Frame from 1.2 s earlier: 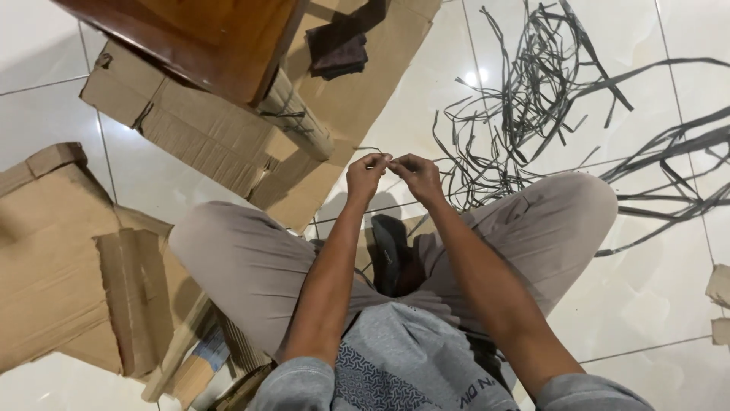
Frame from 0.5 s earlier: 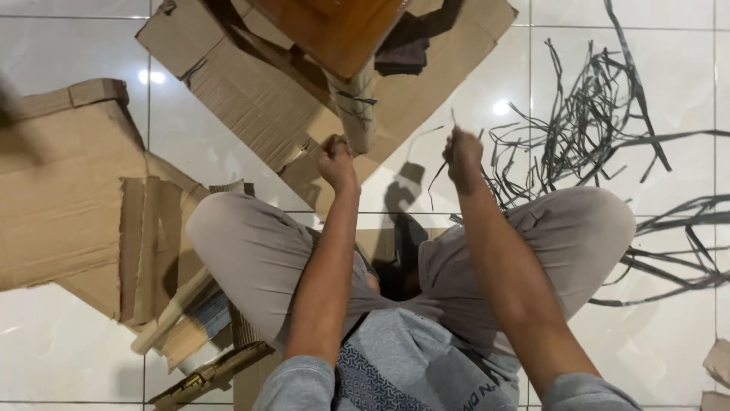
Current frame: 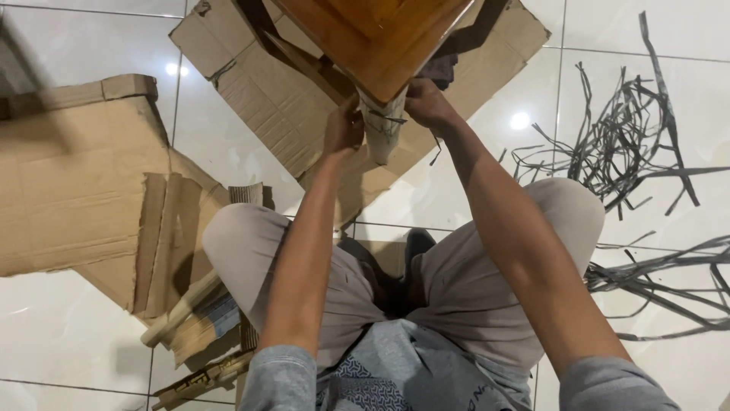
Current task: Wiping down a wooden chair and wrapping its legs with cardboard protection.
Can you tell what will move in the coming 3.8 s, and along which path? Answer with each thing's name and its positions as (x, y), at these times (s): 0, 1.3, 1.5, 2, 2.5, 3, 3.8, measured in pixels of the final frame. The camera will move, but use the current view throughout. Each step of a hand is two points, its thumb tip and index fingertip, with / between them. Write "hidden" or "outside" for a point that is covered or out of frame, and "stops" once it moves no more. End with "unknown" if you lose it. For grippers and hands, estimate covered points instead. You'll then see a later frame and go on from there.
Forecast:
short black plastic string: (432, 128) (393, 140) (394, 140) (400, 139) (401, 140) (396, 136) (387, 127)
left hand: (363, 113)/(364, 96) (389, 132)/(385, 136) (391, 134)/(387, 135) (398, 137)/(396, 136) (399, 140)/(398, 137) (396, 148)/(394, 141) (382, 127)/(382, 129)
right hand: (392, 95)/(394, 97) (397, 140)/(399, 140) (396, 143)/(398, 144) (402, 140)/(401, 138) (402, 147)/(402, 144) (396, 130)/(404, 131) (393, 132)/(391, 127)

